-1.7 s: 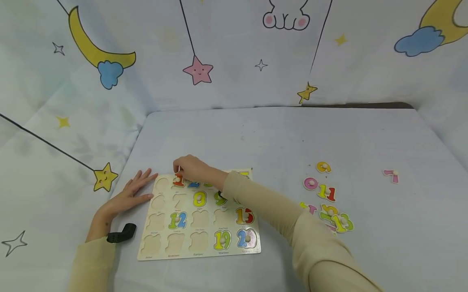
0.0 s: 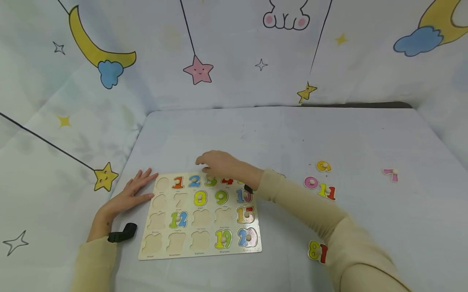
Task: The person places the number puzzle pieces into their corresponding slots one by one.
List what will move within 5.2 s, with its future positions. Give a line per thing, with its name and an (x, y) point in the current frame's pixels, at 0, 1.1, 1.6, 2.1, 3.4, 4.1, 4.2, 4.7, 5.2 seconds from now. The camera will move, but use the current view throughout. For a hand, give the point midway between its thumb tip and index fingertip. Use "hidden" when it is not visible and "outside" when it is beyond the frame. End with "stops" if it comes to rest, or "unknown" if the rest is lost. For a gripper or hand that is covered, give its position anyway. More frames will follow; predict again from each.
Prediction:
pink number 7 puzzle piece: (391, 174) (391, 174) (392, 175) (392, 177) (230, 158) (180, 188) (178, 192) (178, 199) (178, 200)
right hand: (200, 168) (398, 164) (393, 175) (396, 176) (227, 158) (178, 188) (176, 191) (177, 198) (179, 200)

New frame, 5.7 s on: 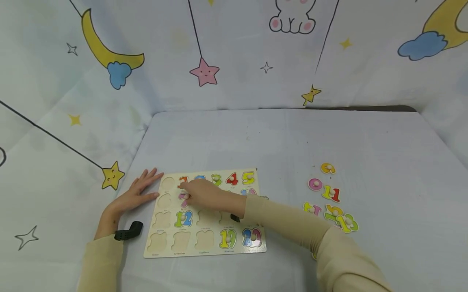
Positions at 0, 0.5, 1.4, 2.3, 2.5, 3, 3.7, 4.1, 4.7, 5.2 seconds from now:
yellow-orange number 6 puzzle piece: (328, 168) (328, 168) (326, 166) (323, 165) (319, 166) (261, 155) (164, 198) stops
right hand: (184, 196) (258, 171) (330, 169) (326, 163) (326, 164) (269, 156) (171, 194) stops

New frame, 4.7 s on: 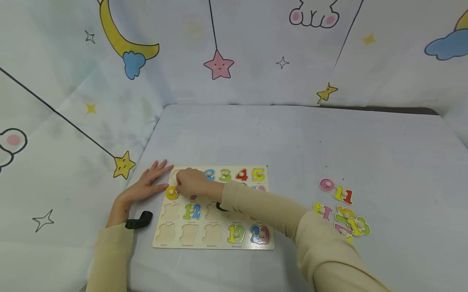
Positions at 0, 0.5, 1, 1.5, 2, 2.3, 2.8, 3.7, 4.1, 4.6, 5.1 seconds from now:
right hand: (178, 189) (177, 188) (174, 185) (177, 197) (179, 201) (177, 201) (179, 202) (271, 169) (319, 176) (326, 188) (330, 188)

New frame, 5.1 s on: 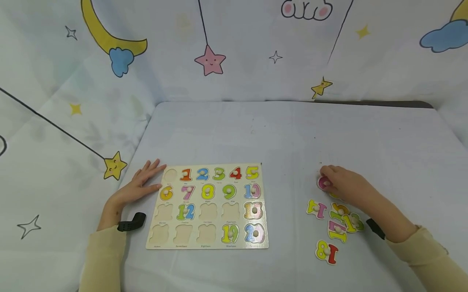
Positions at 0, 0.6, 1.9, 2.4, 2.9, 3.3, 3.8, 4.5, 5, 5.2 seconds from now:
pink number 0 puzzle piece: (324, 182) (319, 183) (170, 168) (167, 175) (167, 175) (167, 177) stops
right hand: (325, 185) (318, 187) (169, 171) (166, 176) (167, 175) (167, 175) (171, 171) (281, 153) (331, 176) (341, 188)

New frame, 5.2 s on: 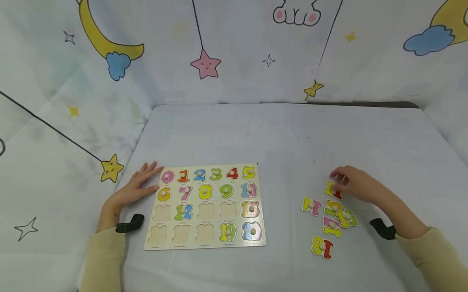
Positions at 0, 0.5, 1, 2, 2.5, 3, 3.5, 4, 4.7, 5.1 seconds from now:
yellow and red number 11 puzzle piece: (333, 191) (333, 189) (329, 186) (235, 153) (177, 187) (161, 212) stops
right hand: (332, 185) (336, 193) (335, 184) (241, 150) (181, 182) (162, 206) (164, 210) (168, 214) (253, 194) (338, 188)

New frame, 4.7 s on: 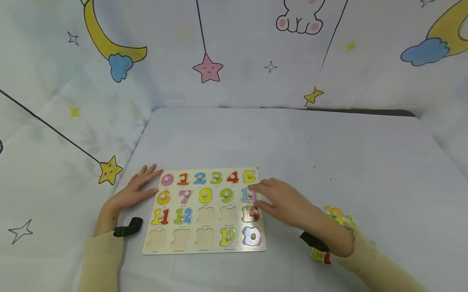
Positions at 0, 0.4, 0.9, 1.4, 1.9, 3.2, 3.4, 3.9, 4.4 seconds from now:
green and orange number 16 puzzle piece: (334, 212) (334, 212) (334, 212) (333, 211) (332, 207) (226, 202) (190, 214) (156, 238) (156, 240)
right hand: (253, 199) (336, 195) (336, 211) (333, 216) (337, 208) (230, 203) (195, 212) (155, 234) (156, 236)

